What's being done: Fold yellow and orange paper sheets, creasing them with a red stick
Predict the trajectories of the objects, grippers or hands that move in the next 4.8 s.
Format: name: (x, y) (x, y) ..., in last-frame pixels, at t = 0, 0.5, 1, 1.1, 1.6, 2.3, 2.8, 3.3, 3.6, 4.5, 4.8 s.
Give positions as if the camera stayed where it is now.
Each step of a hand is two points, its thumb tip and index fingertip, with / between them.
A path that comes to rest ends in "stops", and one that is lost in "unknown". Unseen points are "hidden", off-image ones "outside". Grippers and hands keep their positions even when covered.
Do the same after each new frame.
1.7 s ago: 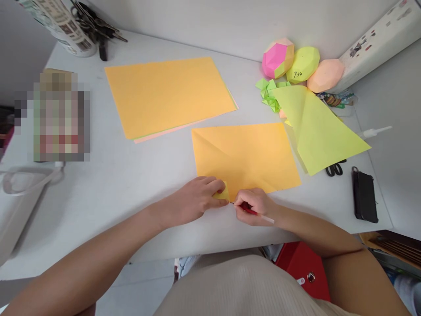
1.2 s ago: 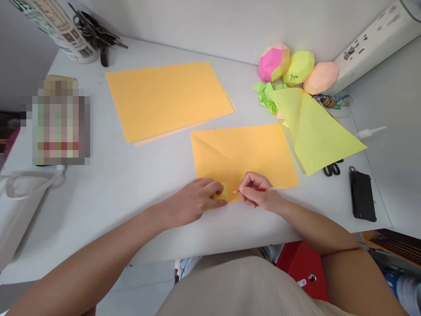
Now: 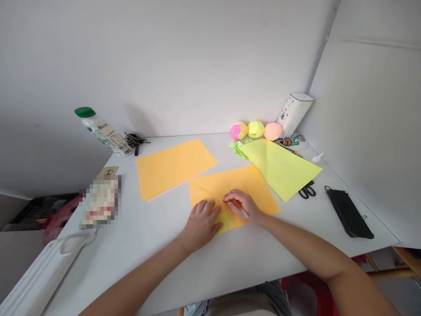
thin red stick pen: (238, 206) (244, 220) (245, 221) (244, 222) (242, 223) (242, 224) (242, 225) (242, 225) (242, 225) (244, 222) (245, 222)
left hand: (218, 220)/(221, 210) (222, 211)/(220, 201) (219, 219)/(221, 203) (220, 220)/(220, 203) (220, 221)/(221, 203) (219, 222)/(220, 205) (219, 222)/(220, 204) (219, 222)/(220, 205) (220, 222)/(221, 204) (219, 222)/(219, 223) (220, 225)/(229, 227)
right hand: (229, 203)/(225, 203) (234, 219)/(227, 215) (235, 223)/(229, 221) (234, 225)/(228, 222) (233, 228)/(227, 224) (233, 228)/(227, 225) (232, 227)/(227, 225) (232, 228)/(227, 225) (233, 227)/(226, 225) (234, 223)/(227, 223) (234, 223)/(228, 223)

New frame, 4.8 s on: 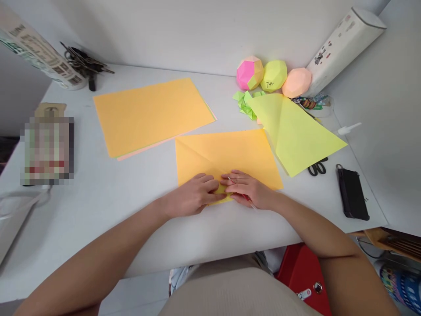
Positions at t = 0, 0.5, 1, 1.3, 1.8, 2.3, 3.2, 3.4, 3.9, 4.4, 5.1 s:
small folded yellow paper: (221, 191) (221, 191) (222, 189) (222, 190) (222, 190) (222, 190) (222, 190) (222, 190) (222, 189) (224, 191) (231, 190)
thin red stick pen: (245, 196) (246, 195) (245, 195) (245, 195) (245, 194) (244, 195) (244, 195) (244, 194) (245, 194) (246, 190) (258, 174)
left hand: (215, 196)/(225, 198) (219, 200)/(230, 196) stops
right hand: (231, 195)/(224, 195) (231, 195)/(225, 194) (231, 195)/(224, 193) (232, 195)/(224, 193) (232, 196)/(224, 193) (231, 197)/(224, 195) (231, 197)/(224, 194) (232, 197)/(224, 193) (232, 196)/(225, 192) (233, 194)/(226, 188) (240, 177)/(234, 178)

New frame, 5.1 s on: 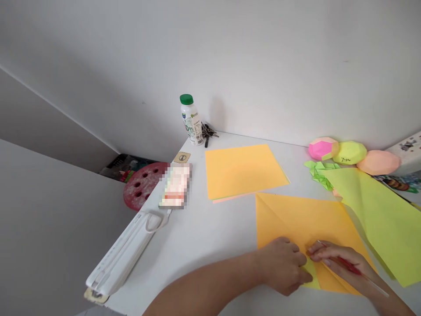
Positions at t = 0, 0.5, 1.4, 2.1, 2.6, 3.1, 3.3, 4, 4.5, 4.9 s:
thin red stick pen: (352, 268) (350, 273) (337, 283) (340, 288) (339, 287) (338, 287) (339, 287) (333, 285) (420, 315) outside
left hand: (298, 281)/(304, 278) (298, 282)/(305, 281) (305, 285)/(311, 289) (301, 282)/(308, 285) (298, 281)/(304, 284) (298, 281)/(303, 283) (296, 281)/(304, 284) (298, 283)/(309, 289) (300, 289)/(303, 295) (303, 287)/(306, 292)
right hand: (322, 261)/(314, 259) (322, 261)/(314, 263) (321, 276)/(314, 274) (316, 285)/(311, 269) (316, 285)/(311, 269) (315, 284)/(311, 269) (315, 285)/(311, 269) (313, 285)/(310, 271) (392, 307)/(363, 283) unknown

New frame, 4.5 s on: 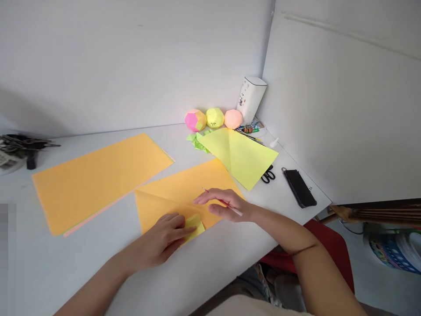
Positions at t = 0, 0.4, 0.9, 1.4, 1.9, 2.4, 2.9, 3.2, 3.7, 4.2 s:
thin red stick pen: (225, 203) (273, 193) (214, 223) (213, 221) (214, 219) (213, 219) (222, 221) (221, 223) stops
left hand: (185, 239)/(193, 240) (186, 236)/(194, 236) (187, 235)/(196, 229) (186, 235)/(198, 229) stops
right hand: (208, 210)/(199, 206) (290, 198)/(248, 211) (202, 228)/(198, 233) (201, 225)/(198, 228) (202, 224)/(198, 227) (202, 224)/(199, 227) (205, 220)/(207, 226) (206, 226)/(215, 226) stops

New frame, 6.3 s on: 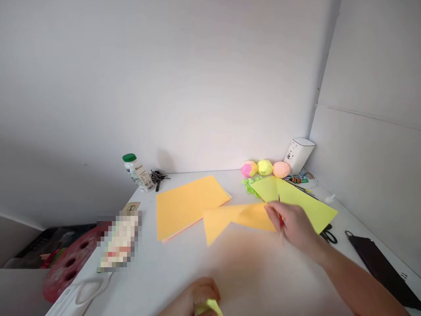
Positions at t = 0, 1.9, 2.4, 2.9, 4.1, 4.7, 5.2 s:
creased orange paper sheet: (238, 218) (191, 200) stops
small folded yellow paper: (210, 307) (165, 232) (181, 240) (198, 248) (237, 202) stops
thin red stick pen: (281, 223) (225, 223) (254, 244) (255, 242) hidden (242, 189) (242, 189)
large yellow paper sheet: (299, 202) (299, 202) (299, 202) (299, 202) (299, 202) (296, 209) (266, 259)
left hand: (216, 301)/(214, 308) (170, 232)/(166, 221) unknown
right hand: (270, 214)/(280, 230) (216, 225)/(217, 214) (247, 238)/(244, 224) (243, 241)/(241, 225) (247, 191)/(238, 186) (283, 222)/(278, 213) (302, 282)/(290, 275)

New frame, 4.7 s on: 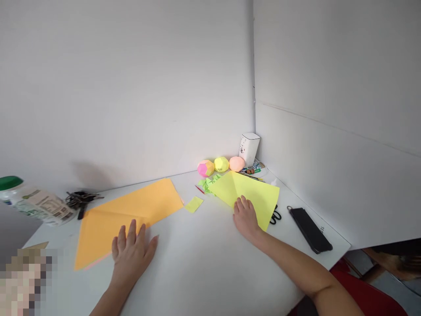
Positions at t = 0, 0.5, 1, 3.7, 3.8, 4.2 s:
large yellow paper sheet: (249, 196) (213, 258) (204, 271) (197, 255) (199, 256) (198, 261)
left hand: (153, 237)/(144, 225) (153, 238)/(147, 225) (160, 240)/(165, 231) unknown
right hand: (238, 211)/(234, 204) (248, 263)/(239, 261) (249, 261)/(236, 263) (230, 275)/(226, 255) (230, 276)/(226, 256) (231, 282)/(225, 256)

